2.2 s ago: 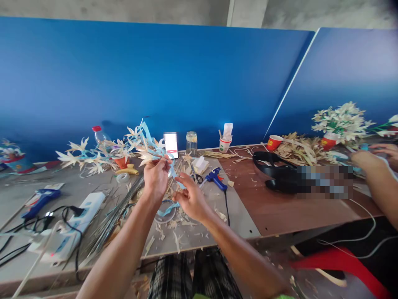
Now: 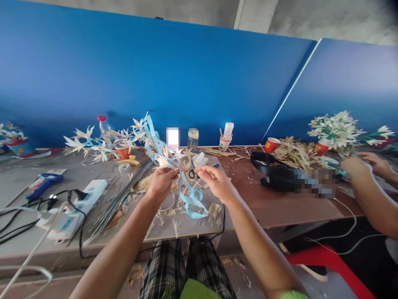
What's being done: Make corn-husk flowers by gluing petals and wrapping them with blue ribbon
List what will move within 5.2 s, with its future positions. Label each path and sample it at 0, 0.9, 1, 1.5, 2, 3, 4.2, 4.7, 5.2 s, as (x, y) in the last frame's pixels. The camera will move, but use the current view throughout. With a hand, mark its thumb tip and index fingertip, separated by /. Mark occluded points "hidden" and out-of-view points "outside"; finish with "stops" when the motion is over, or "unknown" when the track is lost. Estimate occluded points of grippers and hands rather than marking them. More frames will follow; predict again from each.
corn-husk flower sprig on a wire stem: (167, 161) (179, 160) (180, 159) (184, 162) (186, 162) (194, 162) stops
long light-blue ribbon strip: (192, 199) (195, 202) (196, 202) (197, 203) (197, 204) (183, 205) (188, 205) stops
left hand: (181, 168)/(179, 169) (181, 171)/(178, 169) (181, 171)/(179, 170) (183, 170)/(182, 169) (189, 173)/(187, 174) (185, 171)/(183, 171) (177, 175)/(173, 175) (176, 175)/(175, 173) (195, 177)/(191, 181)
right hand: (198, 173)/(194, 173) (181, 175)/(183, 178) (181, 175)/(183, 178) (182, 176)/(184, 181) (187, 169)/(191, 172) (195, 168)/(196, 169) stops

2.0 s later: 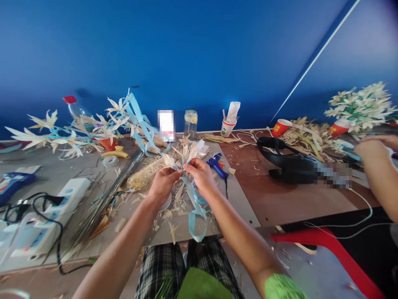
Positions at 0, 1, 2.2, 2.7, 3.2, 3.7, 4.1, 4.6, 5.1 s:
corn-husk flower sprig on a wire stem: (182, 156) (191, 156) (195, 155) (196, 155) (195, 155) (197, 155) (196, 156) (194, 157) (189, 159)
long light-blue ribbon strip: (197, 209) (179, 211) (185, 212) (185, 213) (186, 212) (194, 214) (201, 214) (201, 218) (195, 220)
left hand: (185, 171)/(183, 171) (181, 169)/(177, 168) (172, 170)/(167, 170) (170, 171)/(169, 168) (193, 176)/(189, 179) (190, 175)/(189, 178) (190, 178)/(190, 181) (188, 181)/(187, 185) (185, 180)/(185, 182)
right hand: (183, 165)/(188, 168) (192, 165)/(194, 165) (196, 167)/(196, 167) (195, 167)/(195, 168) (194, 166)/(197, 167) (195, 166)/(196, 165) (197, 167)/(198, 170) (196, 171)/(196, 173) (187, 173)/(191, 176)

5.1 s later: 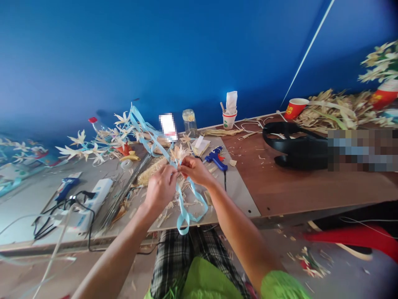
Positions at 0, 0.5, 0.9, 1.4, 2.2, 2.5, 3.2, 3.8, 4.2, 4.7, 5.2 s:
corn-husk flower sprig on a wire stem: (178, 155) (178, 156) (181, 155) (184, 154) (184, 155) (186, 156) (180, 153) (186, 152) (186, 152) (184, 153) (179, 155)
long light-blue ribbon strip: (185, 208) (187, 203) (192, 198) (189, 196) (192, 197) (187, 200) (185, 194) (192, 197) (188, 200) (189, 199) (193, 199)
left hand: (176, 174)/(177, 176) (180, 173)/(179, 174) (184, 169)/(182, 171) (181, 167)/(180, 169) (182, 166)/(181, 169) (183, 167)/(182, 169) (177, 167)/(177, 166) (185, 166)/(185, 168) (184, 167)/(185, 167) (184, 166)/(184, 167) (180, 164)/(180, 166)
right hand: (176, 167)/(182, 170) (179, 166)/(181, 168) (181, 163)/(184, 166) (183, 162)/(184, 163) (185, 159)/(190, 165) (185, 162)/(189, 167) (180, 159)/(182, 161) (184, 160)/(188, 165) (182, 162)/(185, 165) (182, 161)/(184, 163) (179, 167)/(181, 166)

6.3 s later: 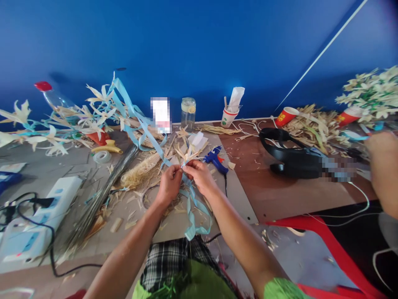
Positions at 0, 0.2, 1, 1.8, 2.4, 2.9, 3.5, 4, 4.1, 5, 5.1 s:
corn-husk flower sprig on a wire stem: (185, 156) (183, 158) (192, 163) (183, 159) (185, 158) (186, 158) (188, 156) (188, 155) (187, 155) (179, 155) (180, 154)
long light-blue ribbon strip: (195, 209) (194, 212) (194, 215) (199, 210) (200, 210) (193, 212) (183, 213) (189, 214) (183, 213) (193, 212) (193, 212)
left hand: (183, 169)/(184, 171) (188, 173)/(187, 178) (188, 181)/(190, 183) (180, 172)/(184, 173) (181, 174)/(185, 174) (182, 174)/(185, 175) (183, 169)/(183, 172) (183, 169)/(183, 171) (182, 167)/(182, 170) (179, 165)/(178, 168) (180, 165)/(179, 169)

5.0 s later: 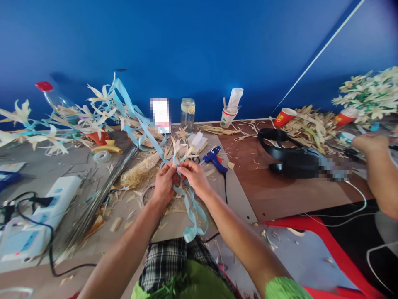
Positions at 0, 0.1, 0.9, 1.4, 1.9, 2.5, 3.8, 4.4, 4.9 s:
corn-husk flower sprig on a wire stem: (179, 154) (180, 154) (185, 157) (192, 156) (192, 157) (184, 156) (177, 156) (174, 157) (170, 158)
long light-blue ribbon strip: (193, 211) (193, 211) (198, 211) (193, 213) (194, 214) (193, 209) (186, 216) (179, 212) (179, 214)
left hand: (179, 164)/(177, 167) (180, 164)/(178, 168) (186, 168)/(184, 171) (189, 172)/(186, 173) (190, 174)/(186, 174) (183, 169)/(178, 171) (187, 172)/(184, 170) (186, 174)/(184, 172) (181, 169)/(177, 170)
right hand: (179, 168)/(179, 169) (178, 169)/(179, 171) (180, 167)/(182, 166) (185, 164)/(189, 167) (184, 166)/(190, 167) (188, 160)/(189, 162) (185, 169)/(185, 170) (181, 170)/(181, 168) (178, 178)/(180, 173)

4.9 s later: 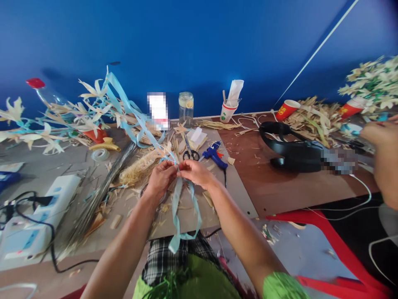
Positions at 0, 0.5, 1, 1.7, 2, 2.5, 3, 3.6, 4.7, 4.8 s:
corn-husk flower sprig on a wire stem: (167, 154) (165, 154) (165, 154) (141, 152) (128, 149) hidden hidden (163, 146) (169, 144) (168, 145)
long light-blue ribbon strip: (178, 211) (178, 199) (179, 199) (185, 181) (183, 178) (151, 155) (167, 154) (190, 169) (183, 175) (182, 176)
left hand: (179, 166)/(175, 167) (176, 166)/(173, 166) (177, 165)/(172, 165) (156, 158)/(150, 159) (146, 155)/(139, 158) unknown
right hand: (176, 175)/(178, 170) (183, 171)/(182, 169) (179, 172)/(180, 172) (206, 154)/(201, 157) (200, 158)/(195, 161) (206, 179)/(194, 177) (198, 153)/(197, 143) (213, 144)/(215, 141) (171, 149)/(175, 154) (171, 148)/(174, 153)

